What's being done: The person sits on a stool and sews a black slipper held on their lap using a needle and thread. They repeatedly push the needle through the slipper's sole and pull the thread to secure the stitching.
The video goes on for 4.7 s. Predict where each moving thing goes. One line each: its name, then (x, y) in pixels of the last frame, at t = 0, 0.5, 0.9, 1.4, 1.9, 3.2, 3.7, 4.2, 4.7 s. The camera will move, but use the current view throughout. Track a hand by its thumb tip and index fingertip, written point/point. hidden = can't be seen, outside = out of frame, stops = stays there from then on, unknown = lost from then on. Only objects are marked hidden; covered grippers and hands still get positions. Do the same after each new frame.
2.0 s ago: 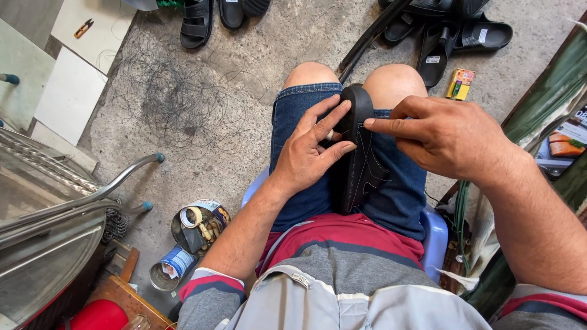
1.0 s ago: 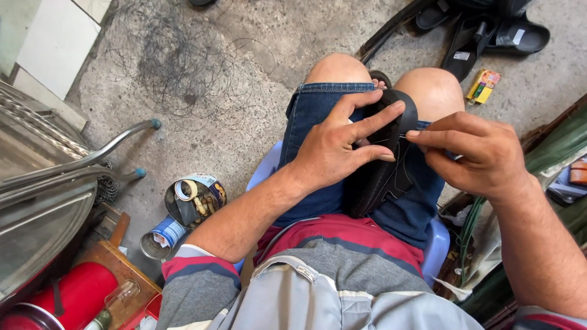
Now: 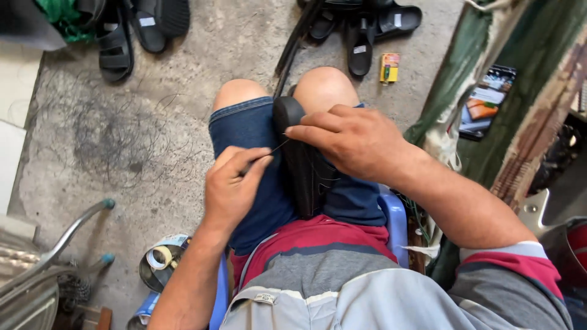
black slipper with white stitching: (305, 158) (300, 159) (298, 160) (299, 166) (299, 167) (305, 173) (305, 166) stops
sewing awl needle: (285, 135) (285, 133) (285, 131) (310, 135) (338, 140) (322, 140) (320, 140) (319, 141) (326, 136)
thin sewing thread: (278, 147) (276, 141) (274, 136) (289, 139) (305, 143) (306, 155) (314, 157) (304, 156) (298, 140)
left hand: (268, 160)/(270, 154) (282, 164)/(284, 159) (275, 145)/(259, 124) (284, 144)/(294, 112) (297, 145)/(298, 136) (295, 163)/(298, 159) (293, 165)/(296, 160) (265, 165)/(270, 155) (287, 171)/(268, 125)
right hand: (319, 143)/(291, 130) (314, 141)/(290, 122) (313, 138)/(293, 123) (354, 144)/(315, 111) (347, 146)/(324, 110) (304, 154)/(308, 163) (420, 87)/(415, 83) (311, 136)/(307, 130) (310, 136)/(306, 129)

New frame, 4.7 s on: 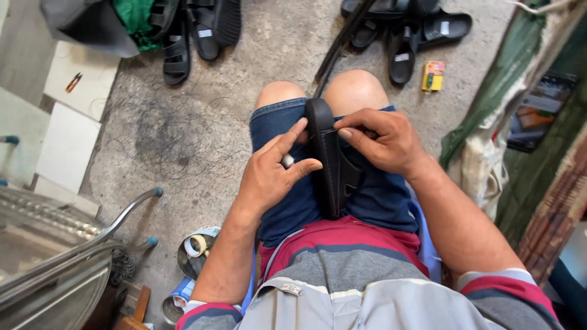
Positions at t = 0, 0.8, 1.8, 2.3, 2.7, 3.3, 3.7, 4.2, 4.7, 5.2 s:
sewing awl needle: (358, 131) (393, 171) (338, 128) (333, 130) (345, 128) (340, 127) (332, 126) (330, 126) (354, 129) (381, 133)
thin sewing thread: (330, 131) (347, 151) (341, 148) (341, 148) (341, 148) (341, 148) (312, 138) (314, 129) (346, 145) (348, 128)
left hand: (318, 163)/(303, 118) (218, 147)/(233, 158) (322, 148)/(317, 107) (325, 147)/(318, 107) (338, 145)/(328, 107) (338, 145)/(325, 103) (301, 152)/(303, 146) (312, 136)/(309, 121) (320, 141)/(339, 106) (340, 132)/(341, 120)
right hand: (342, 131)/(338, 124) (376, 175)/(370, 169) (370, 135)/(344, 126) (367, 130)/(337, 123) (370, 126)/(349, 124) (353, 127)/(344, 125) (349, 131)/(337, 121) (354, 131)/(337, 115) (385, 136)/(353, 113) (383, 139)/(365, 104)

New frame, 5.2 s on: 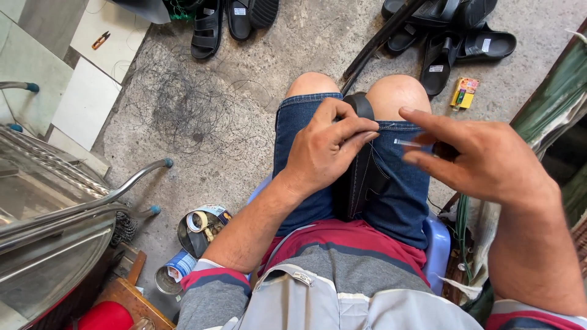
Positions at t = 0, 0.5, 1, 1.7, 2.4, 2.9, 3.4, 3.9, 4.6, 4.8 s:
sewing awl needle: (415, 144) (372, 136) (414, 95) (412, 78) (358, 135) (362, 132) (367, 134) (371, 132) (368, 131) (363, 128)
thin sewing thread: (383, 134) (359, 146) (366, 134) (355, 131) (340, 134) (340, 134) (340, 134) (340, 134) (339, 135) (336, 148)
left hand: (371, 136)/(375, 124) (350, 155)/(352, 151) (330, 155)/(334, 154) (332, 146)/(346, 129) (333, 147)/(331, 105) (352, 150)/(351, 103) (358, 152)/(356, 105) (364, 152)/(359, 104) (329, 146)/(328, 140) (322, 167)/(322, 164)
right hand: (415, 150)/(403, 112) (366, 151)/(380, 144) (397, 99)/(395, 108) (390, 93)/(389, 105) (386, 151)/(362, 135) (392, 147)/(369, 130) (393, 135)/(372, 131) (382, 133)/(376, 134) (377, 137)/(371, 124) (378, 134)/(369, 121)

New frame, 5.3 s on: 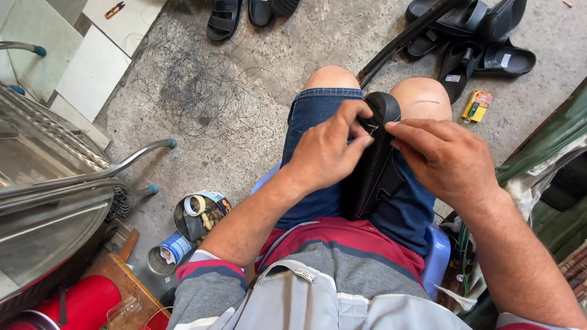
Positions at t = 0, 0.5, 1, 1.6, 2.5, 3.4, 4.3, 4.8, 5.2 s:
sewing awl needle: (382, 128) (440, 117) (430, 126) (419, 137) (407, 177) (529, 210) (520, 224) (500, 263) (493, 258)
thin sewing thread: (371, 131) (418, 119) (415, 136) (394, 131) (388, 151) hidden hidden hidden hidden
left hand: (365, 142)/(364, 115) (361, 143)/(390, 108) (398, 146)/(403, 131) (380, 119)/(379, 114) (320, 163)/(337, 148) (264, 112)/(270, 136) (306, 110)/(309, 97) stops
right hand: (397, 141)/(391, 125) (473, 142)/(456, 111) (449, 153)/(430, 126) (406, 130)/(409, 126) (387, 174)/(386, 167) (555, 198)/(563, 183) (525, 237)/(541, 222) (517, 254)/(529, 230) (522, 242)/(536, 224)

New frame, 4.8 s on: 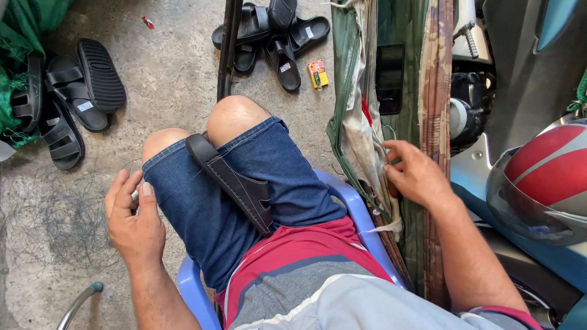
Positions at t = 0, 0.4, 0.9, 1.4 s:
right hand: (386, 167)/(382, 145) (386, 155)/(386, 136) (379, 82)/(408, 54) (379, 74)/(424, 48)

